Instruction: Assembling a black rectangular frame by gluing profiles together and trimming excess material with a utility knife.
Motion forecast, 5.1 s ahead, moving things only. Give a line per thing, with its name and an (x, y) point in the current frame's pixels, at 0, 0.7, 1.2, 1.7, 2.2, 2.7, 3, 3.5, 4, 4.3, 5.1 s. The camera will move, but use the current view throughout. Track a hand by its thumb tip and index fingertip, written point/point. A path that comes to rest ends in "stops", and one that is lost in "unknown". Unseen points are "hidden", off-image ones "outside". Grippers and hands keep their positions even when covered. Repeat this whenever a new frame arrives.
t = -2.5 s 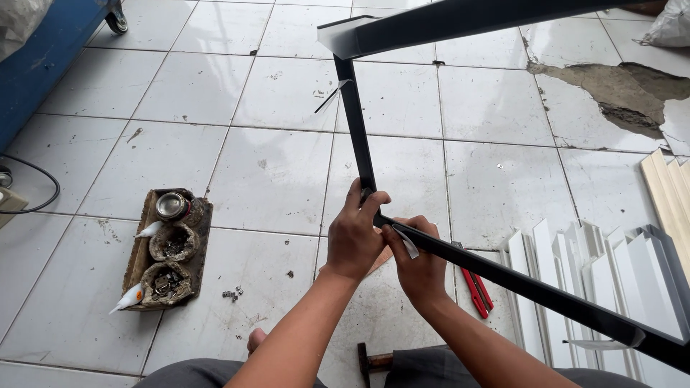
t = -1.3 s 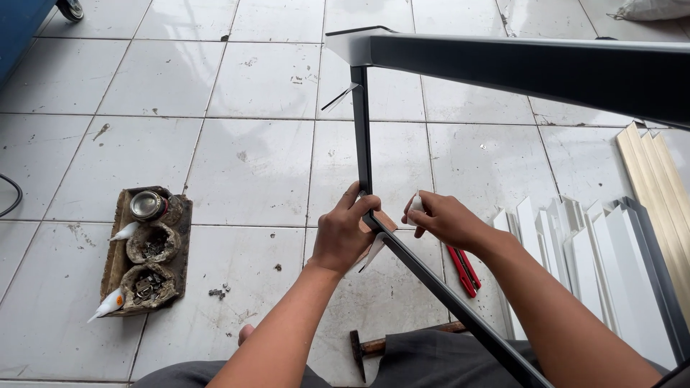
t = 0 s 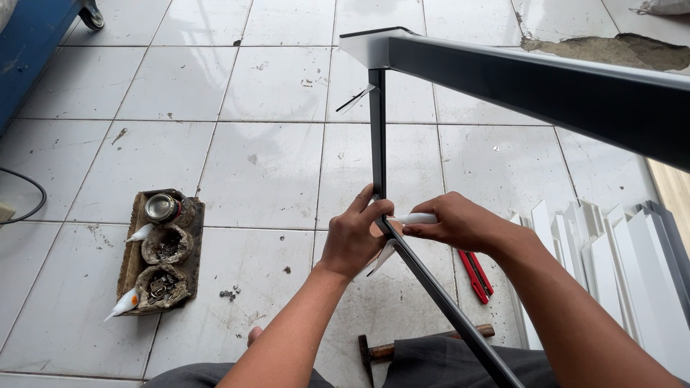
black rectangular frame: (474, 167) (474, 169) (474, 162) (472, 153) (468, 126) (454, 77) (408, 118) (398, 127) (409, 102) (434, 85) (409, 95)
small white glue bottle: (423, 219) (423, 217) (440, 199) (442, 210) stops
left hand: (391, 228)/(391, 213) (391, 226)/(390, 212) (388, 225)/(387, 211) (385, 222)/(382, 207) (376, 213)/(368, 198) (364, 178)/(341, 165) (368, 184)/(365, 198) (370, 190)/(364, 205) (366, 192)/(361, 199) (349, 187)/(337, 179) (420, 191)/(405, 167)
right hand: (409, 232)/(405, 222) (409, 230)/(405, 221) (428, 200)/(428, 201) (445, 222)/(439, 198) (382, 237)/(393, 205) (440, 182)/(428, 179) (443, 181)/(429, 188) (439, 183)/(426, 191) (429, 185)/(419, 188) (424, 180)/(421, 180) (404, 203)/(404, 209)

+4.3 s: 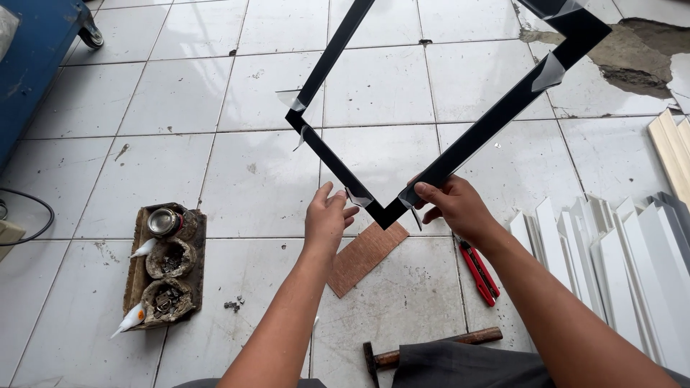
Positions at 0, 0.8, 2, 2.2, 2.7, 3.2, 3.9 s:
black rectangular frame: (420, 86) (393, 100) (303, 129) (297, 134) (297, 141) stops
small white glue bottle: (439, 215) (439, 215) (439, 215) (439, 215) (431, 203) (398, 230) (397, 228)
left hand: (340, 195)/(329, 186) (409, 196)/(392, 173) (308, 189)/(299, 180) (301, 188)/(292, 180) (297, 192)/(290, 186) stops
right hand: (416, 183)/(413, 183) (396, 209)/(395, 214) (391, 248)/(386, 244) (466, 192)/(459, 214) (425, 205)/(430, 203) (395, 237)/(391, 228) (391, 235)/(389, 228)

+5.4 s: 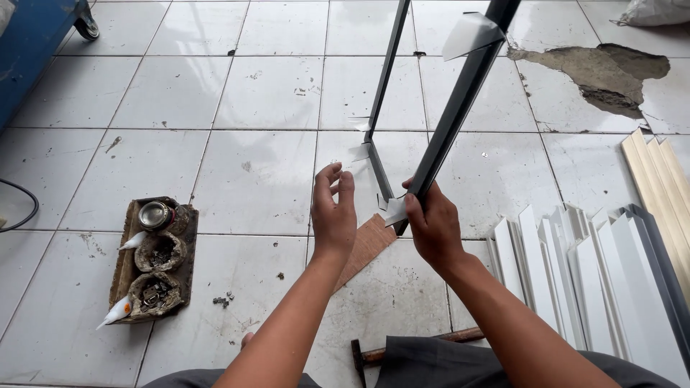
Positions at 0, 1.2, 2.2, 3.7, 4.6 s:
black rectangular frame: (420, 108) (390, 161) (355, 165) (366, 153) (442, 81)
left hand: (345, 170)/(340, 164) (296, 210)/(313, 208) (278, 189)/(298, 191) (352, 206)/(335, 193) (356, 194)/(317, 137)
right hand: (410, 194)/(404, 190) (445, 180)/(427, 178) (429, 185)/(420, 190) (403, 198)/(394, 204) (399, 194)/(391, 189)

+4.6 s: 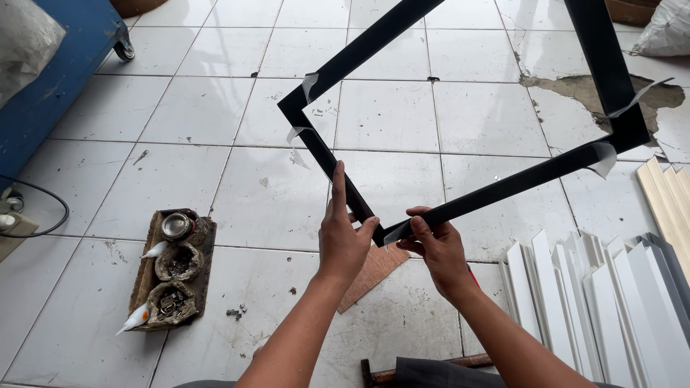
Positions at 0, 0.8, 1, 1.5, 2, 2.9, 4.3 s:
black rectangular frame: (458, 113) (452, 114) (424, 121) (353, 190) (332, 201) (329, 200) (329, 210)
left hand: (372, 218)/(337, 162) (380, 222)/(381, 199) (385, 230)/(378, 206) (378, 258)/(362, 246) (370, 271)/(355, 258) (384, 282)/(371, 273) (389, 288)/(381, 274)
right hand: (414, 219)/(406, 214) (428, 215)/(416, 214) (430, 212)/(417, 214) (405, 224)/(393, 235) (384, 264)/(399, 246) (403, 264)/(396, 257) (393, 266)/(403, 283)

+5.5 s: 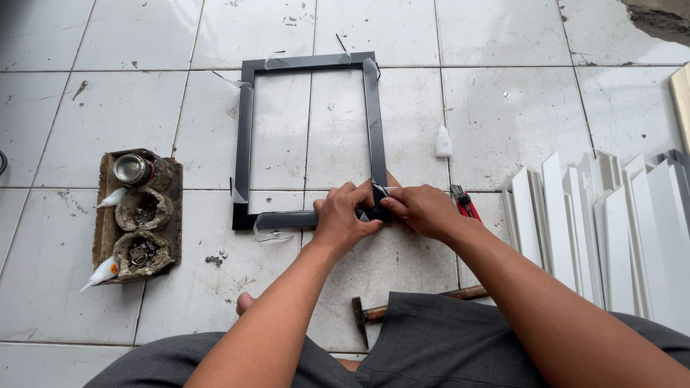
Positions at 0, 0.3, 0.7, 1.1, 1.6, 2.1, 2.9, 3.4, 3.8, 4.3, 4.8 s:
small white glue bottle: (443, 143) (443, 143) (443, 143) (443, 143) (443, 143) (443, 143) (443, 143) (443, 143) (456, 145) (426, 232) (412, 230)
left hand: (378, 222)/(373, 209) (379, 222)/(373, 210) (380, 223)/(380, 201) (380, 224)/(390, 207) stops
right hand: (386, 200)/(398, 217) (386, 199)/(398, 217) (387, 200)/(396, 218) (404, 212)/(397, 229) (395, 216)/(394, 235) (393, 215)/(395, 235) (451, 181)/(444, 192) (444, 123)/(462, 137) (444, 135)/(457, 139) (422, 244)/(430, 231) (422, 241)/(419, 224)

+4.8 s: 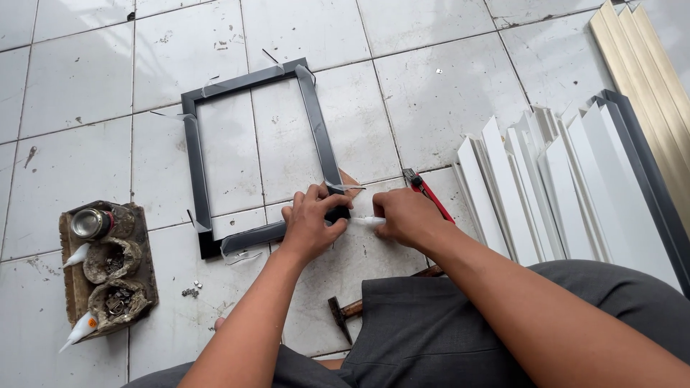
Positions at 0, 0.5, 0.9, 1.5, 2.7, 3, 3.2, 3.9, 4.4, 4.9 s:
small white glue bottle: (373, 222) (373, 222) (373, 223) (373, 223) (387, 187) (396, 151) (391, 159) stops
right hand: (382, 231)/(378, 215) (385, 229)/(379, 213) (383, 229)/(377, 212) (383, 230)/(377, 213) (389, 198)/(389, 185) (396, 162)/(399, 146) (392, 170)/(393, 153) (387, 202)/(391, 176) (371, 226)/(380, 195) (355, 231)/(371, 224)

